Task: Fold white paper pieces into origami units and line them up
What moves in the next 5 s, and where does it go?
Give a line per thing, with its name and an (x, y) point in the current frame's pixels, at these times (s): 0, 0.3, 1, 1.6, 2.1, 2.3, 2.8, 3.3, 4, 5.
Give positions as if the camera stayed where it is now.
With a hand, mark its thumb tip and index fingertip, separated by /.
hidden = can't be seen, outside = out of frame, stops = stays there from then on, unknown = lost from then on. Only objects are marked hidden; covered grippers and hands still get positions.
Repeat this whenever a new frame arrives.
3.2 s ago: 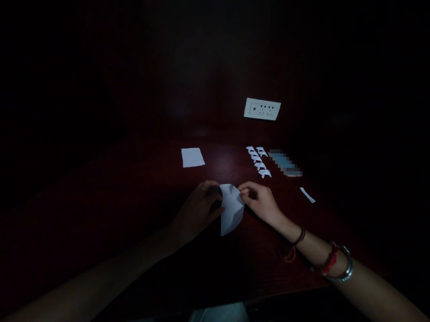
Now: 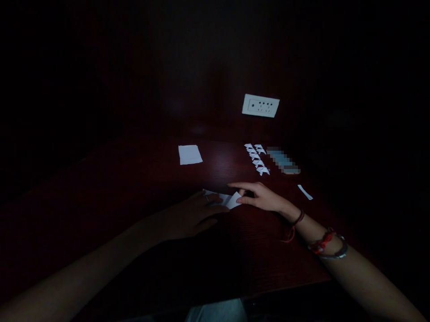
folded white origami paper: (226, 200) (226, 198) (221, 199) (219, 199) (218, 201) (219, 201) (220, 191) (221, 188) (223, 189) (223, 193)
left hand: (216, 221)/(228, 212) (216, 217)/(230, 209) (207, 218)/(223, 212) (199, 218)/(222, 215) (193, 216)/(219, 215) (192, 216)/(218, 215) (203, 209)/(222, 206) (198, 205)/(222, 200) (208, 210)/(224, 204) (216, 202)/(227, 191)
right hand: (239, 201)/(229, 185) (234, 196)/(227, 181) (239, 206)/(228, 204) (236, 213)/(225, 213) (241, 212)/(231, 212) (246, 206)/(237, 207) (250, 190)/(242, 186) (241, 194)/(233, 189) (240, 193)/(237, 175) (232, 205)/(226, 193)

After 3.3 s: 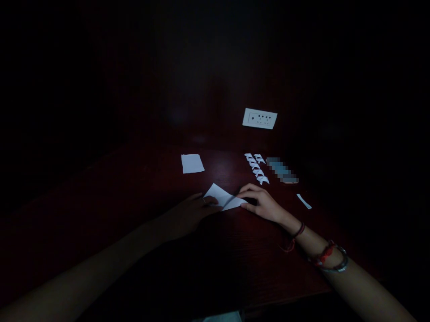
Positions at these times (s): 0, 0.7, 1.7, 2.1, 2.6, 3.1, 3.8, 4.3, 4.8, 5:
folded white origami paper: (224, 199) (225, 200) (225, 204) (225, 204) (225, 202) (229, 201) (232, 199) (234, 202) stops
left hand: (201, 215)/(224, 210) (211, 221)/(226, 215) (218, 213)/(229, 202) (219, 213)/(228, 203) (218, 212)/(228, 198) (219, 213)/(229, 209) (222, 207)/(226, 194) (225, 214)/(229, 201) (225, 215)/(234, 202) (223, 214)/(230, 204)
right hand: (243, 205)/(235, 200) (242, 204)/(238, 186) (234, 216)/(228, 204) (242, 221)/(238, 215) (238, 213)/(232, 202) (246, 200)/(238, 183) (243, 203)/(236, 189) (241, 205)/(232, 190) (238, 208)/(231, 185) (238, 208)/(230, 185)

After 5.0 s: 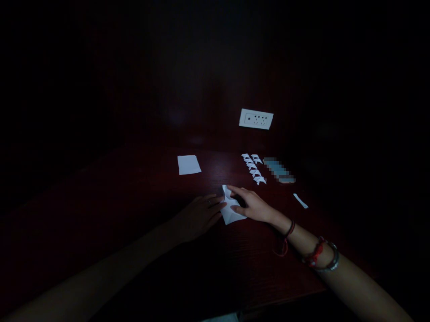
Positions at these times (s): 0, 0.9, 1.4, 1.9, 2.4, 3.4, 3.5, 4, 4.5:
folded white origami paper: (230, 206) (232, 206) (234, 206) (234, 207) (238, 208) (231, 209) (231, 210) (231, 213) (233, 216)
left hand: (219, 216)/(227, 205) (217, 207)/(226, 199) (224, 197)/(229, 197) (227, 190)/(231, 185) (231, 188)/(233, 188) (226, 197)/(231, 192) (225, 198)/(231, 192) (226, 198)/(227, 201) (225, 205)/(224, 202)
right hand: (234, 209)/(226, 186) (233, 206)/(228, 187) (234, 206)/(230, 191) (238, 196)/(234, 189) (240, 190)/(241, 195) (239, 197)/(232, 189) (238, 198)/(232, 191) (238, 199)/(233, 198) (234, 203)/(230, 200)

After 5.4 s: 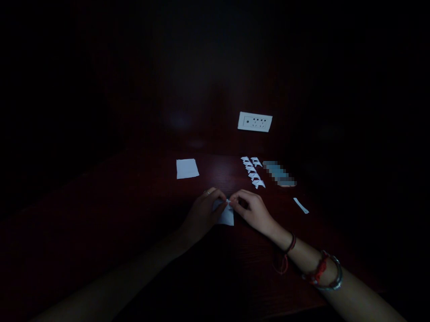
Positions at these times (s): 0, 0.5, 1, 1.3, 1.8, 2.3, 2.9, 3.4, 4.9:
folded white origami paper: (225, 214) (229, 218) (228, 217) (228, 217) (225, 216) (225, 216) (227, 212) (227, 214) (235, 214)
left hand: (226, 202)/(227, 203) (226, 201)/(228, 204) (228, 205)/(228, 199) (226, 203)/(228, 202) (227, 204)/(228, 206) (227, 203)/(226, 207) (224, 200)/(227, 203) (220, 202)/(221, 209) (214, 221)/(228, 216)
right hand: (232, 203)/(230, 205) (231, 202)/(228, 200) (236, 197)/(234, 201) (234, 200)/(231, 199) (233, 203)/(230, 203) (233, 203)/(232, 206) (234, 203)/(233, 205) (237, 203)/(234, 201) (241, 205)/(238, 193)

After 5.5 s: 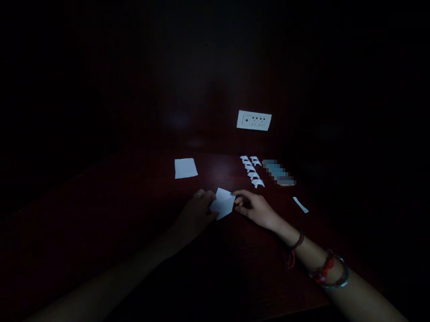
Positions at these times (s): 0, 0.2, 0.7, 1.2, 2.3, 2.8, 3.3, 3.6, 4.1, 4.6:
left hand: (215, 212)/(216, 203) (216, 212)/(216, 200) (219, 212)/(217, 209) (219, 213)/(220, 208) (218, 203)/(215, 202) (211, 199)/(210, 198) (212, 200)/(212, 195) (213, 202)/(214, 184) (216, 207)/(220, 185) (216, 206)/(221, 198)
right hand: (238, 209)/(232, 195) (236, 207)/(231, 193) (232, 209)/(226, 186) (232, 200)/(230, 181) (228, 198)/(229, 181) (228, 210)/(225, 186) (231, 218)/(219, 211) (229, 216)/(220, 214) (229, 205)/(226, 192) (230, 200)/(229, 184)

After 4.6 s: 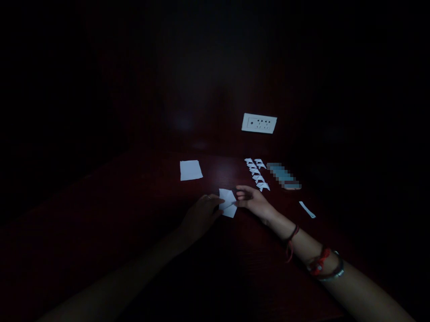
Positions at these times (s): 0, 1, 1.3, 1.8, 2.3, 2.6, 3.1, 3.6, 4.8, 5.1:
right hand: (235, 204)/(234, 187) (234, 207)/(224, 202) (235, 206)/(222, 201) (236, 207)/(225, 194) (236, 207)/(226, 191) (235, 206)/(226, 191) (234, 197)/(227, 191) (233, 199)/(226, 197) (235, 204)/(231, 187) (234, 203)/(226, 189)

